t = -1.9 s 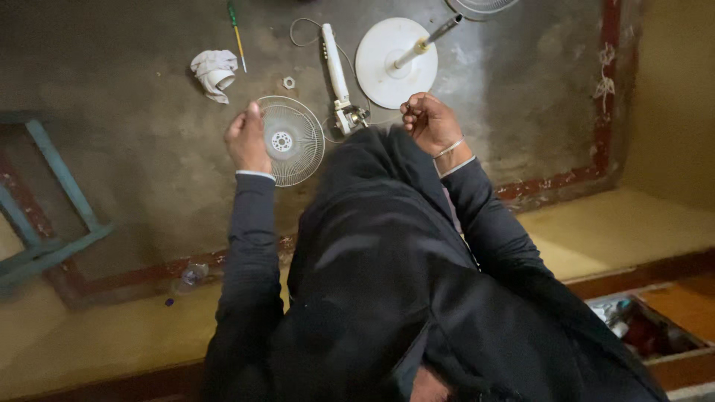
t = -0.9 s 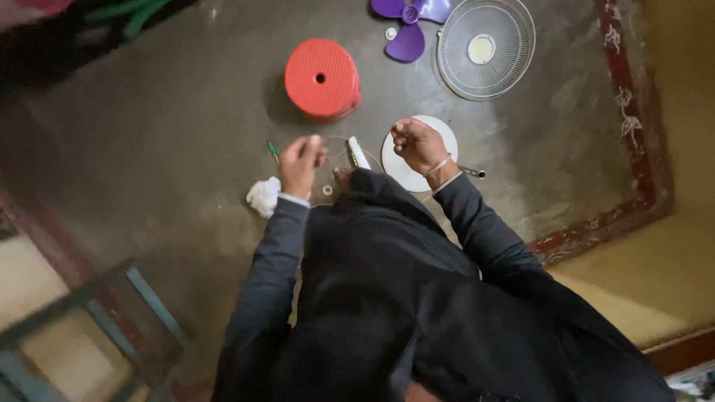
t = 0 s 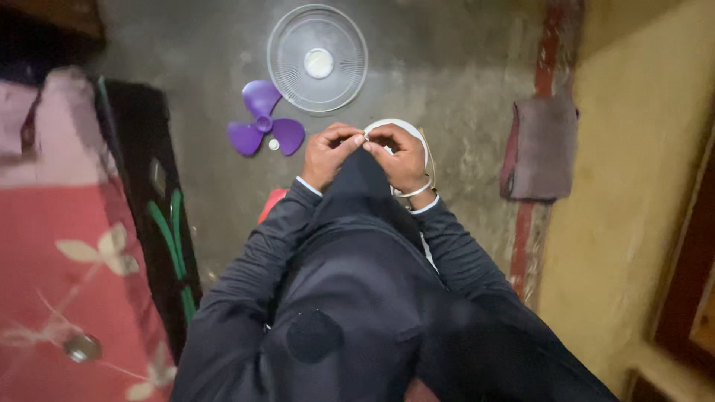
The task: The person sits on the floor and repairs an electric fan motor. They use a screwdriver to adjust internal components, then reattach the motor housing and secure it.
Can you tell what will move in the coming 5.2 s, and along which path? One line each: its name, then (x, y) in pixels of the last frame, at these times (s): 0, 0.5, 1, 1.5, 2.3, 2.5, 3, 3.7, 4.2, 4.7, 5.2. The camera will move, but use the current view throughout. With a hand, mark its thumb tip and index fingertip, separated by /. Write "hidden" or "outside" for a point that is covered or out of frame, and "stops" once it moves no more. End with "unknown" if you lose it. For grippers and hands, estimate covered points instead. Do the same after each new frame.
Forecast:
fan motor with white neck and cord: (493, 257) (493, 257) (493, 257) (493, 257) (493, 257) (493, 257) (508, 267) (499, 270) (490, 264) (490, 264) (484, 262)
small metal screw: (365, 136) (488, 239) hidden hidden hidden hidden hidden hidden hidden hidden hidden
left hand: (358, 138)/(361, 134) (477, 232)/(485, 239) (576, 334)/(575, 336) (575, 300)/(571, 304) (524, 242)/(521, 244) (516, 228)/(511, 235) (523, 247)/(519, 248) (546, 260)/(539, 252) (543, 260)/(543, 255) (540, 262)/(542, 254) (533, 260)/(536, 254)
right hand: (368, 145)/(370, 135) (486, 247)/(501, 239) (610, 363)/(614, 360) (542, 314)/(541, 314) (542, 291)/(540, 290) (550, 283)/(549, 282) (521, 264)/(518, 273) (509, 271)/(510, 280) (508, 267)/(510, 276) (506, 266)/(509, 279) (539, 272)/(526, 283)

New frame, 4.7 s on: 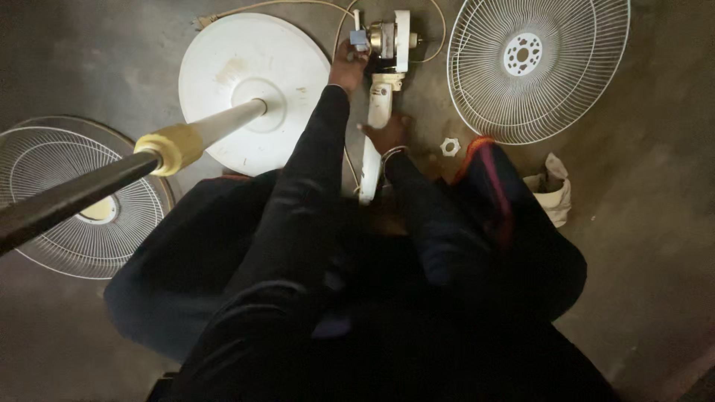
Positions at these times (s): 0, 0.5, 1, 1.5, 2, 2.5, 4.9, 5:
fan motor with white neck and cord: (387, 47) (381, 54) (385, 57) (401, 39) (418, 43) (407, 76) (350, 88) (341, 76)
left hand: (369, 44)/(356, 23) (363, 52)/(355, 31) (367, 62)/(358, 39) (376, 79)/(352, 49) (431, 235)/(369, 150) (417, 265)/(364, 222) (398, 207)/(331, 173) (398, 210)/(332, 170)
right hand: (360, 118)/(390, 104) (393, 45)/(416, 52) (400, 43)/(401, 39) (445, 45)/(419, 30) (484, 110)/(422, 86) (471, 117)/(410, 108) unknown

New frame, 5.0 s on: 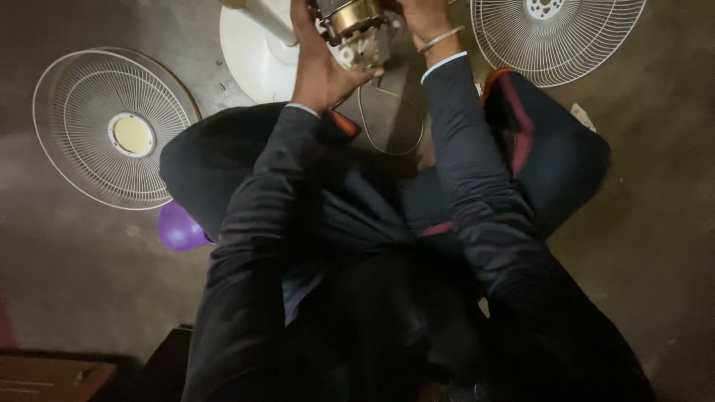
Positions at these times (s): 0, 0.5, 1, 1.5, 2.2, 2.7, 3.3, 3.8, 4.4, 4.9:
fan motor with white neck and cord: (352, 17) (358, 12) (363, 12) outside outside outside outside outside stops
small metal screw: hidden hidden hidden hidden hidden outside (383, 0) (381, 6) outside (392, 2)
left hand: (384, 72)/outside (370, 80)/outside (373, 69)/outside (379, 65)/outside (382, 59)/outside (384, 39)/outside (386, 25)/outside (386, 22)/outside (388, 55)/outside (371, 13)/outside
right hand: outside outside outside/(448, 0) outside outside outside (385, 9)/outside (387, 15)/(391, 8) (392, 10)/outside (391, 16)/(398, 9)

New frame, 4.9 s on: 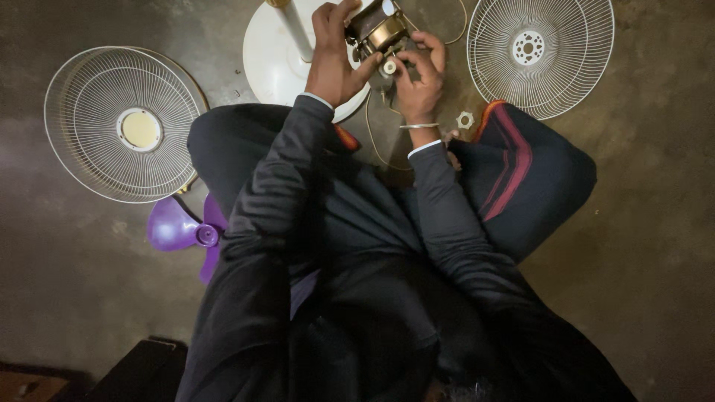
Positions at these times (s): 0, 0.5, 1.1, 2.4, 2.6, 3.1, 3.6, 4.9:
fan motor with white neck and cord: (378, 27) (378, 36) (379, 39) (375, 46) stops
left hand: (376, 57)/(351, 2) (375, 66)/outside (375, 69)/(342, 2) (391, 72)/(346, 6) (392, 70)/(348, 8) (389, 71)/(345, 9) (390, 69)/(350, 11) (386, 74)/(346, 11)
right hand: (393, 63)/(399, 57) (395, 62)/(402, 58) (394, 63)/(401, 58) (392, 67)/(406, 57) (392, 66)/(407, 57) (393, 70)/(399, 60) (395, 70)/(403, 62) (414, 58)/(422, 47)

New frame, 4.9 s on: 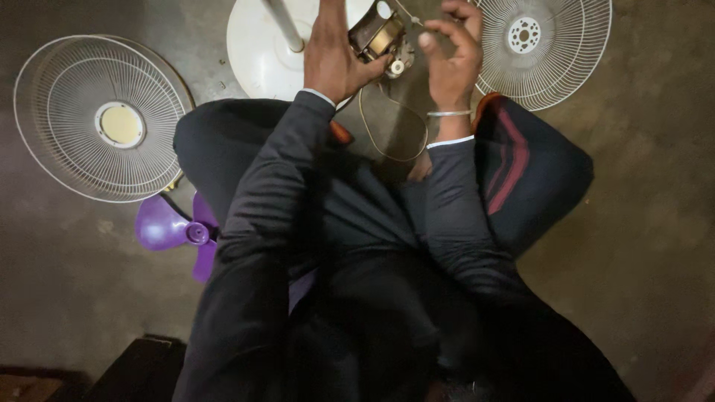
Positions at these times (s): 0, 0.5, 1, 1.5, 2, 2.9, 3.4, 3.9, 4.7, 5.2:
fan motor with white neck and cord: (377, 31) (374, 31) (375, 43) (380, 41) (378, 44) (357, 29) (360, 38) (362, 40) (362, 29) (364, 27)
yellow screwdriver with green handle: hidden hidden hidden (502, 208) (490, 183) (448, 95) (434, 96) stops
left hand: (384, 58)/outside (387, 57)/outside (387, 67)/outside (384, 80)/(346, 7) (372, 76)/(344, 0) (368, 48)/(340, 14) (372, 57)/(346, 28) (379, 49)/(350, 36) (374, 49)/(342, 11) (374, 52)/(339, 1)
right hand: (414, 42)/(423, 29) (399, 54)/(405, 35) (485, 41)/(498, 27) (561, 184)/(565, 185) (505, 171)/(508, 172) (478, 137)/(480, 116) (465, 137)/(467, 117) stops

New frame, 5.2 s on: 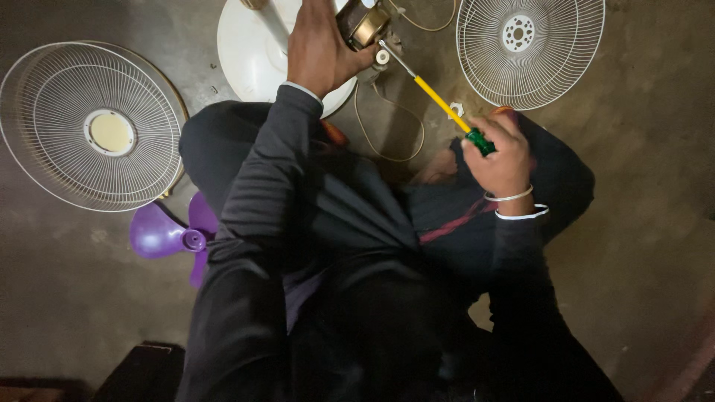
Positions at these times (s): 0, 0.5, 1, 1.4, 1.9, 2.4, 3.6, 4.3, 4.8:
left hand: (374, 49)/outside (374, 47)/outside (371, 43)/(334, 1) (371, 44)/(331, 5) (373, 44)/(332, 5) (374, 45)/(335, 4) (376, 48)/outside (376, 49)/(339, 3) (377, 48)/(344, 10)
right hand: (468, 140)/(474, 119) (467, 135)/(481, 119) (453, 149)/(475, 130) (460, 145)/(479, 129) (460, 148)/(484, 128) (461, 146)/(483, 134) (463, 145)/(464, 146) (460, 149)/(478, 140) (461, 149)/(477, 138)

